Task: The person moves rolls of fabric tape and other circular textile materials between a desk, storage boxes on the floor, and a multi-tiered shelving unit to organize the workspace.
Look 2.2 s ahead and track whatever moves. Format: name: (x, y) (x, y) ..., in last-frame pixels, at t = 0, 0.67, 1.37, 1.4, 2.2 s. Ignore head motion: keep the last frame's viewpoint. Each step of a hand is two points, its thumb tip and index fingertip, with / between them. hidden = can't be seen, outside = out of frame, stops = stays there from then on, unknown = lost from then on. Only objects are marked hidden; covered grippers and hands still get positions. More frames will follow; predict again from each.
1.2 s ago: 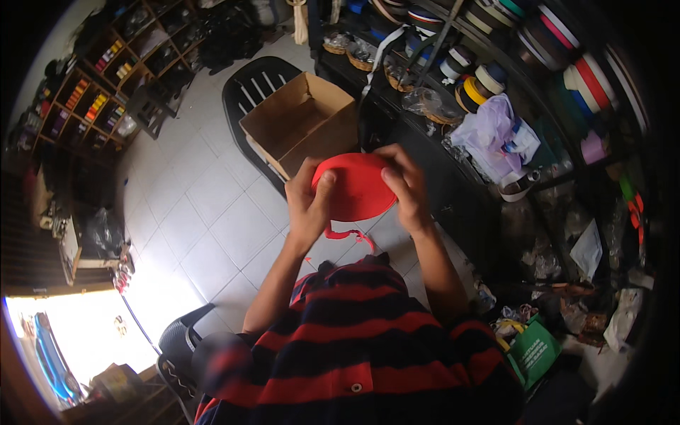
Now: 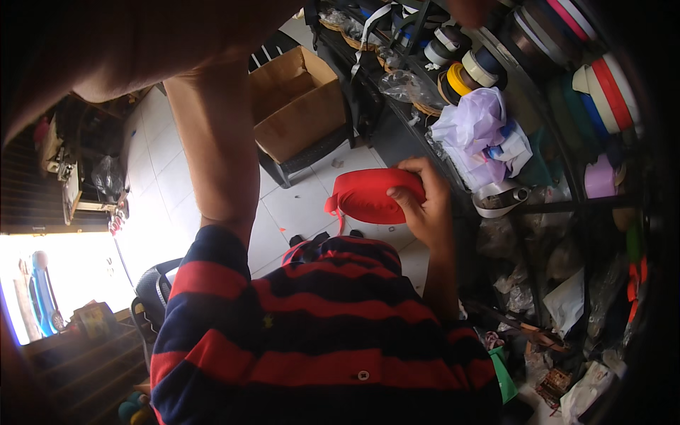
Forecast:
red roll of fabric tape: (377, 197) (402, 186) (353, 162) (349, 160) (275, 117)
left hand: (434, 44)/outside (387, 189)/(387, 167) (331, 170)/(326, 154) (327, 166)/(323, 150) (261, 106)/(260, 97)
right hand: (382, 190)/(399, 171) (398, 196)/(406, 165) (359, 169)/(359, 148) (354, 167)/(355, 144) (302, 162)/(264, 121)

